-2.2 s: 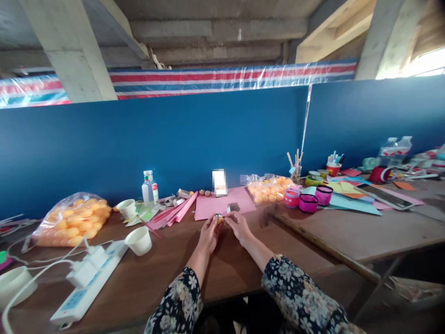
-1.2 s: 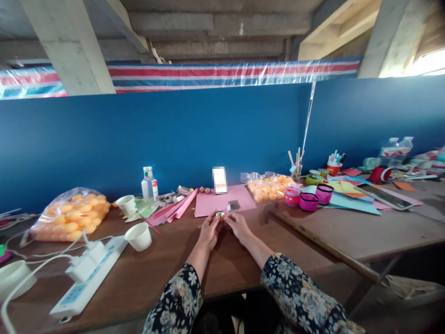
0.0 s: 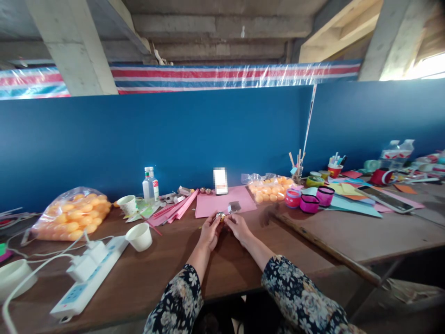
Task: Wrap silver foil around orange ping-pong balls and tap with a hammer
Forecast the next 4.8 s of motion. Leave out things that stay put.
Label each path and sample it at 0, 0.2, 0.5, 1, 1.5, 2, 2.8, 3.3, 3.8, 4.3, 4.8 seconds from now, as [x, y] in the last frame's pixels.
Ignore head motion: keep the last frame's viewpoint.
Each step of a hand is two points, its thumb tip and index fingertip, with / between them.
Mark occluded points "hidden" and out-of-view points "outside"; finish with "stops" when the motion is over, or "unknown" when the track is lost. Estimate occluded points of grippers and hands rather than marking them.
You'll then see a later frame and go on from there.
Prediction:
right hand: [224, 218]/[225, 222] [224, 219]/[224, 222] [224, 218]/[224, 222] [224, 219]/[224, 222] [224, 218]/[224, 222] [225, 218]/[225, 222] [224, 219]/[224, 215] stops

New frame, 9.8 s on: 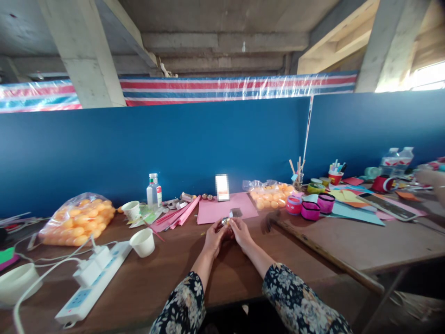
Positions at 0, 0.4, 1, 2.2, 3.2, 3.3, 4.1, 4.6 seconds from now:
claw hammer with wooden handle: [318, 249] [318, 249] [318, 249] [318, 249] [319, 250] [319, 249] [284, 265] [269, 268]
right hand: [231, 220]/[229, 219] [230, 220]/[227, 220] [230, 220]/[228, 223] [269, 221]/[266, 216] [293, 235]/[291, 228] [293, 235]/[290, 227] [262, 237]/[263, 239] [248, 240]/[249, 241]

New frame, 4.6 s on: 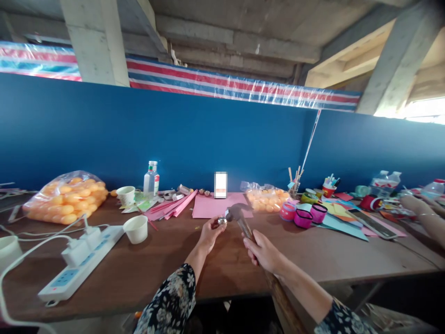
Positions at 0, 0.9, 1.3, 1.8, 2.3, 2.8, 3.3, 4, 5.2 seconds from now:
claw hammer with wooden handle: [264, 267] [255, 264] [255, 263] [255, 263] [254, 262] [255, 262] [254, 263] stops
left hand: [225, 226]/[223, 215] [221, 223]/[220, 215] [221, 223]/[220, 217] [222, 223]/[219, 213] [223, 224]/[221, 214] [221, 223]/[220, 213] [220, 222]/[220, 214] [221, 223]/[220, 214] [216, 218]/[217, 215]
right hand: [244, 239]/[245, 240] [237, 237]/[238, 238] stops

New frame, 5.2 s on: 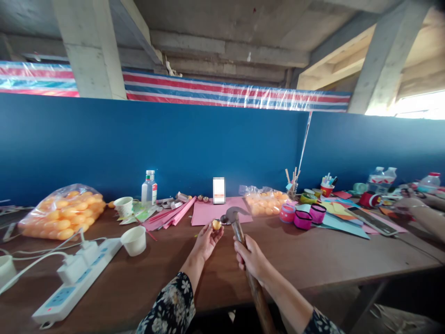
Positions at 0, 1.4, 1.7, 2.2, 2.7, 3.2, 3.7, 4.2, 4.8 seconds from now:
claw hammer with wooden handle: [250, 269] [258, 270] [295, 264] [309, 259] [311, 260] [312, 250] stops
right hand: [234, 242]/[235, 241] [240, 240]/[240, 247] [267, 240]/[268, 238] [284, 239]/[285, 236] [285, 237]/[284, 232] [240, 220]/[238, 221] [230, 219]/[230, 221] stops

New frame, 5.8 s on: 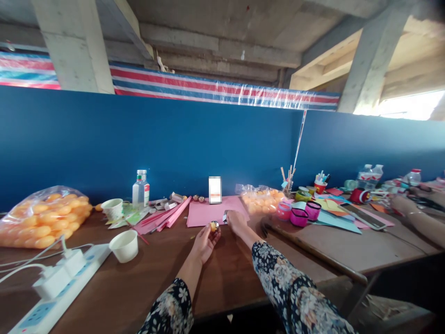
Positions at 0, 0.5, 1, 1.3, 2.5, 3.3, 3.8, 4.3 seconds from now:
right hand: [229, 218]/[229, 220] [232, 215]/[230, 216] [227, 216]/[225, 216] [222, 223]/[222, 221] [221, 227]/[220, 229] stops

